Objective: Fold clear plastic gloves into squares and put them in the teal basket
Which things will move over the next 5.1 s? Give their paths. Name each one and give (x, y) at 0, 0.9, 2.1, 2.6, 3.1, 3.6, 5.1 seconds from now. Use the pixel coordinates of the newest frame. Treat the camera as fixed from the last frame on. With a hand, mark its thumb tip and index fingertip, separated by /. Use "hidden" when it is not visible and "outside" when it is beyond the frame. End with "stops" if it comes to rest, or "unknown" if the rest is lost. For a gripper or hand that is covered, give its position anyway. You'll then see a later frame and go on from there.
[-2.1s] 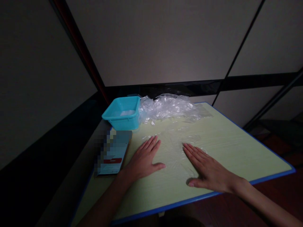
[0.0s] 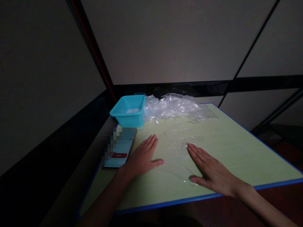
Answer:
left hand: (163, 162)/(158, 140) (178, 162)/(174, 144) (166, 160)/(161, 142) (162, 162)/(155, 143) (189, 149)/(179, 133) (175, 149)/(166, 136) (162, 152)/(154, 138)
right hand: (192, 180)/(189, 149) (191, 180)/(188, 150) (174, 141)/(172, 128) (175, 142)/(173, 128) (177, 139)/(173, 130) (177, 139)/(174, 128) (186, 180)/(181, 153)

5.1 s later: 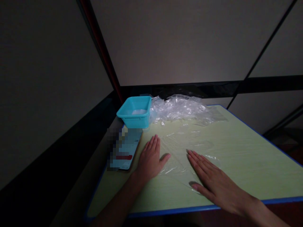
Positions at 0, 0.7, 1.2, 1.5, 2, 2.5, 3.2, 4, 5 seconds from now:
clear plastic glove: (181, 158) (181, 158) (183, 157) (184, 157) (183, 158) (182, 159) (185, 160) (186, 163) (185, 159)
left hand: (168, 155)/(159, 139) (169, 149)/(161, 134) (197, 168)/(187, 148) (193, 167)/(184, 148) (171, 161)/(167, 144) (168, 162)/(163, 144) (167, 162)/(161, 144) (162, 173)/(167, 161) (160, 174)/(163, 156)
right hand: (193, 185)/(188, 157) (193, 186)/(188, 157) (193, 186)/(187, 158) (192, 188)/(187, 159) (193, 188)/(187, 158) (195, 189)/(189, 158) (212, 194)/(203, 160) (212, 197)/(206, 201) (192, 187)/(186, 160)

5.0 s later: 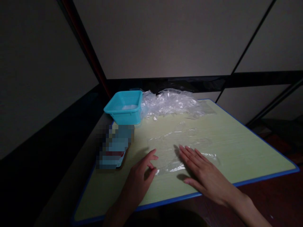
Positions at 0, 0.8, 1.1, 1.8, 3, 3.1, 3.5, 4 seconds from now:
left hand: (154, 168)/(156, 151) (202, 181)/(188, 154) (199, 188)/(183, 162) (182, 192)/(171, 167) (197, 200)/(181, 166) (205, 192)/(183, 159) (200, 194)/(176, 160) (166, 193)/(157, 165)
right hand: (184, 178)/(179, 153) (188, 175)/(181, 151) (191, 167)/(184, 148) (188, 169)/(182, 149) (188, 172)/(180, 153) stops

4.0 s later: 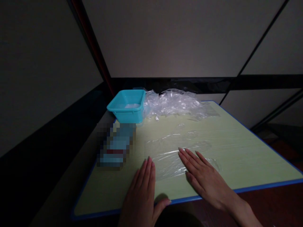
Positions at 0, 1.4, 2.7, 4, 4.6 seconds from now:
left hand: (164, 195)/(156, 165) (166, 140)/(167, 126) (166, 137)/(169, 131) (167, 138)/(173, 138) (179, 144)/(184, 144)
right hand: (188, 174)/(179, 154) (185, 126)/(185, 126) (184, 128)/(181, 119) (184, 138)/(182, 136) (185, 140)/(186, 139)

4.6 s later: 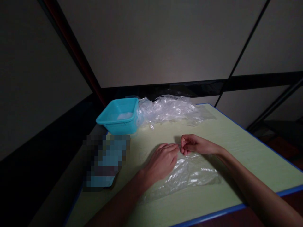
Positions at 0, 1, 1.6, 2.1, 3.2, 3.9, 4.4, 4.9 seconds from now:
clear plastic glove: (181, 168) (179, 166) (180, 171) (181, 176) (183, 173) (184, 173) (184, 172) (182, 169)
left hand: (177, 154)/(182, 153) (166, 156)/(174, 155) (174, 166)/(182, 163) (181, 178)/(190, 174) (156, 148)/(160, 145) (158, 149)/(163, 145) (167, 143)/(173, 149) (166, 143)/(172, 150)
right hand: (182, 149)/(183, 148) (198, 144)/(189, 146) (190, 146)/(177, 141) (182, 153)/(169, 144) (194, 141)/(181, 134) (194, 138)/(183, 128) (182, 144)/(180, 147) (180, 151)/(180, 153)

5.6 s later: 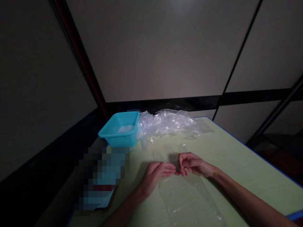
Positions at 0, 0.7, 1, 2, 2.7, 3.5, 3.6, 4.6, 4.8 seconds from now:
clear plastic glove: (184, 188) (185, 191) (184, 191) (182, 166) (176, 159) stops
left hand: (168, 160)/(175, 168) (169, 168)/(179, 173) (169, 167)/(178, 173) (174, 178)/(176, 186) (170, 164)/(174, 168) (158, 161)/(160, 156) (159, 161)/(160, 156) (163, 163)/(161, 158) (162, 162)/(161, 158)
right hand: (182, 165)/(183, 168) outside/(195, 219) outside/(193, 221) (205, 181)/(192, 167) (187, 156)/(181, 159) (189, 158)/(187, 144) (189, 162)/(184, 146) (185, 156)/(185, 148) (186, 154)/(184, 146)

